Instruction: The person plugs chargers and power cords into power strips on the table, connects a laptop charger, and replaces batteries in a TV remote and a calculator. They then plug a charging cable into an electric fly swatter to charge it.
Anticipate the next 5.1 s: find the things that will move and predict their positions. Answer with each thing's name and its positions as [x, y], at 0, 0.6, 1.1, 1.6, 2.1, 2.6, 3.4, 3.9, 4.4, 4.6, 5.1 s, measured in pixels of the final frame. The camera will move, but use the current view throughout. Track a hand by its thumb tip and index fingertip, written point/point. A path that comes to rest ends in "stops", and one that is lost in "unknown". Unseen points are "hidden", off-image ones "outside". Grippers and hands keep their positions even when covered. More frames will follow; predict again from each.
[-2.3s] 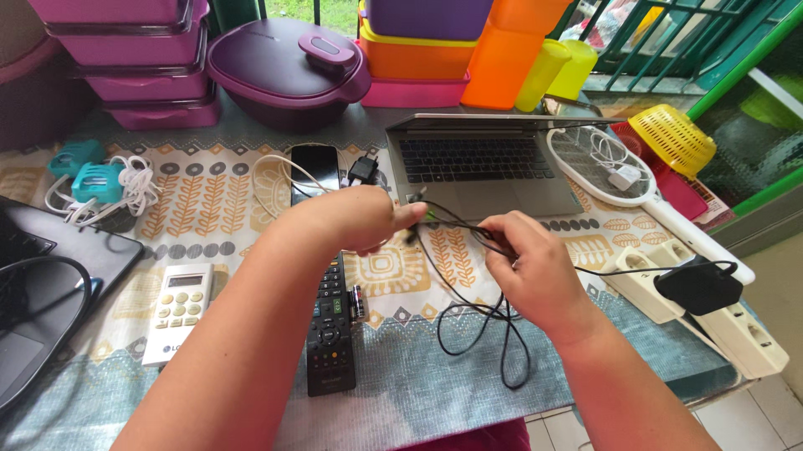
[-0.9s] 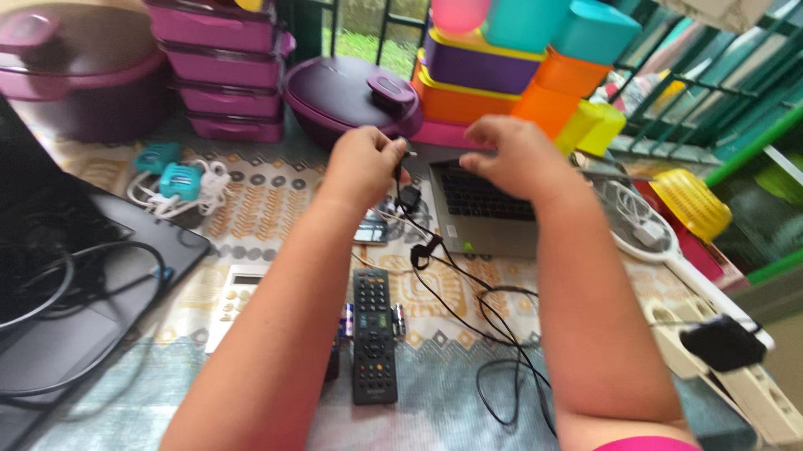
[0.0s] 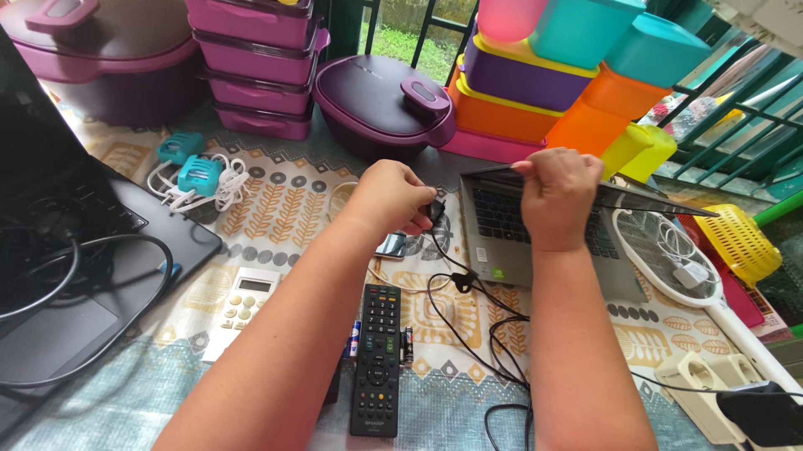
black laptop charger cable: [483, 298] [485, 314] [481, 319] [480, 320] [475, 332] [493, 357] stops
silver laptop: [514, 225] [555, 237] [554, 246] [548, 248] [547, 252] [555, 252] [603, 261] [599, 257] [591, 253] [594, 252] [609, 256]
left hand: [434, 192]/[427, 197] [454, 196]/[446, 209] [455, 204]/[447, 214] [448, 200]/[445, 212] [459, 204]/[451, 220] [539, 353]/[493, 324] [474, 317]/[476, 313] [472, 312]/[476, 311] [469, 293]/[474, 288] [469, 289]/[473, 287] [468, 289]/[467, 286]
right hand: [521, 159]/[530, 170] [651, 146]/[648, 153] [651, 145]/[649, 154] [631, 138]/[634, 150] [622, 140]/[629, 146] [608, 135]/[614, 145] [528, 159]/[545, 164] [520, 162]/[536, 171] [504, 166]/[522, 176] [499, 168]/[522, 176] [497, 194]/[520, 191]

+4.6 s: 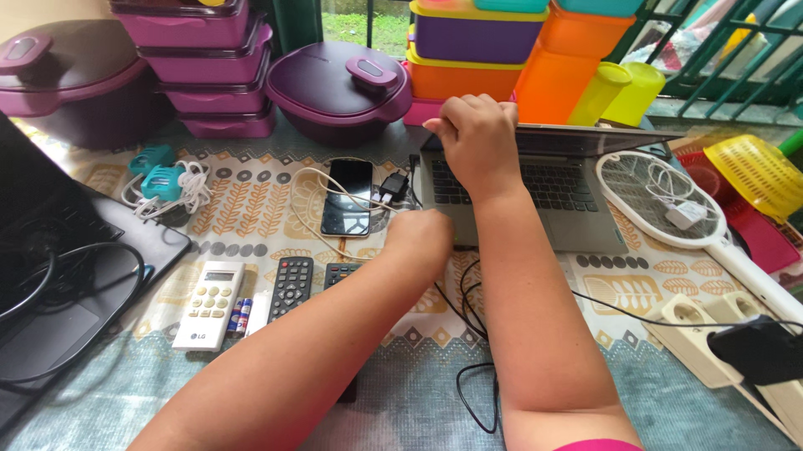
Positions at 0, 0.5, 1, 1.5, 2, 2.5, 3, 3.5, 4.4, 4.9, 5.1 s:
silver laptop: [533, 190] [545, 193] [560, 202] stops
white electric fly swatter: [690, 228] [690, 228] [690, 228] [690, 228] [690, 228] [690, 228] [702, 230] [743, 229] [597, 152] [480, 164] [473, 167]
white charger with cable: [683, 210] [683, 210] [683, 210] [683, 210] [683, 210] [683, 210] [683, 210] [724, 211] [562, 119] [463, 132] [455, 133]
left hand: [429, 250]/[434, 248] [428, 251]/[428, 247] [435, 256]/[428, 249] [413, 382]/[403, 350] [381, 363]/[410, 341] [426, 369]/[442, 336] [495, 365]/[495, 341] [503, 363]/[505, 340] [607, 303]/[560, 238] [538, 245]/[516, 210] [517, 241]/[504, 212]
right hand: [422, 122]/[447, 126] [428, 149]/[450, 142] [430, 164]/[452, 151] [471, 132]/[506, 125] [725, 14]/[742, 20] [802, 284]/outside [791, 321]/[792, 303] outside [720, 331]/[740, 265] [541, 345]/[570, 283] [515, 356]/[541, 280]

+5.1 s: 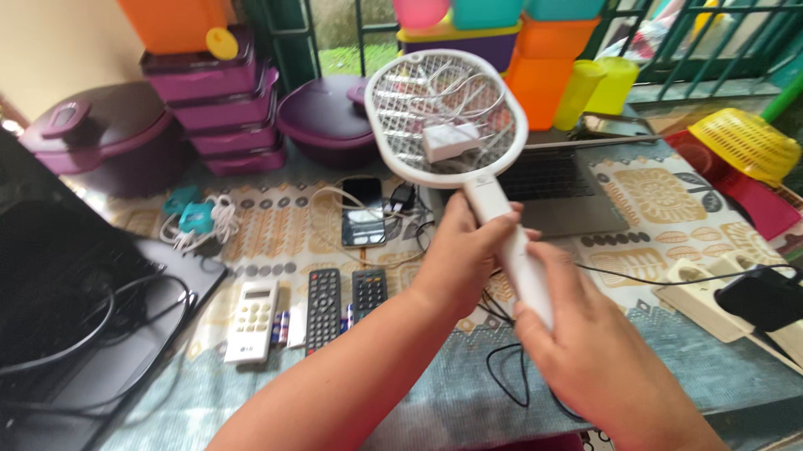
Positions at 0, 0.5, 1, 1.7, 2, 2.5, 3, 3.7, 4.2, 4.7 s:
white electric fly swatter: [469, 160] [478, 136] [481, 119] [436, 89] [416, 88] [412, 86] [394, 78] [330, 60] [377, 82] [391, 93]
white charger with cable: [450, 134] [488, 141] [486, 140] [594, 56] [623, 59] [609, 63] [603, 73] [619, 96] [627, 89] [583, 99]
left hand: [512, 214]/[500, 193] [498, 220]/[494, 175] [495, 218]/[494, 172] [449, 189]/[456, 157] [452, 190]/[448, 146] [457, 158]/[450, 139] [455, 166]/[439, 132] [414, 135]/[394, 102] [445, 162]/[427, 139] [465, 166]/[450, 147]
right hand: [520, 302]/[533, 239] [537, 140]/[535, 100] [487, 161]/[492, 117] [621, 69]/[620, 6] [691, 57]/[620, 14] [670, 42]/[615, 32] [639, 77]/[623, 13] [612, 89]/[631, 64] [646, 43]/[659, 23] [611, 53]/[617, 36]

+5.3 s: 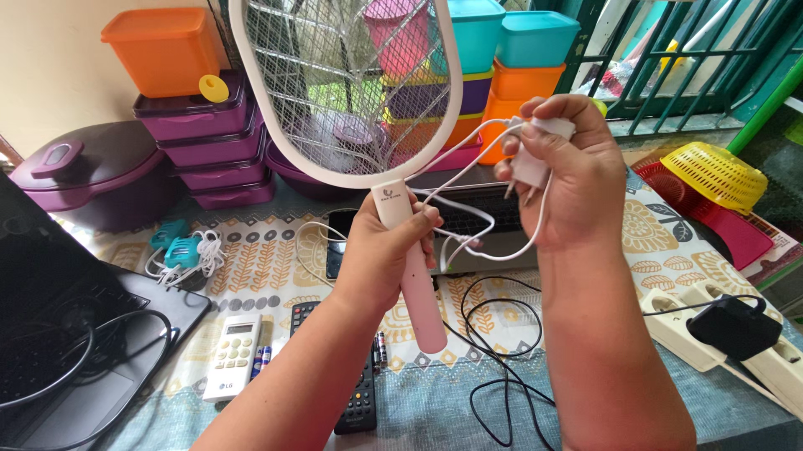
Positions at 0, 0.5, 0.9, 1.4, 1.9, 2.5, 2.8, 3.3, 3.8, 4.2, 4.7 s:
white electric fly swatter: [368, 140] [355, 136] [396, 154] [452, 182] [452, 186] [450, 185] [450, 179] [437, 167] [430, 152] [418, 151] [493, 65]
white charger with cable: [532, 158] [703, 126] [739, 205] [737, 247] [714, 279] [703, 289] [697, 299] [580, 335] [690, 320] [685, 318] [689, 313]
left hand: [433, 211]/[414, 201] [420, 214]/[402, 196] [438, 226]/[423, 210] [478, 256]/[466, 245] [475, 261]/[464, 249] [472, 263]/[460, 249] [472, 258]/[461, 247] [474, 252]/[460, 238] [441, 235]/[447, 220] [422, 209]/[442, 204] [399, 190]/[399, 167]
right hand: [531, 129]/[544, 114] [689, 122]/[720, 67] [714, 218]/[704, 176] [726, 251]/[710, 233] [693, 297]/[681, 285] [691, 305]/[676, 293] [694, 313]/[672, 301] [594, 258]/[580, 244] [496, 228]/[489, 228] [430, 253]/[428, 240] [486, 155]/[456, 146]

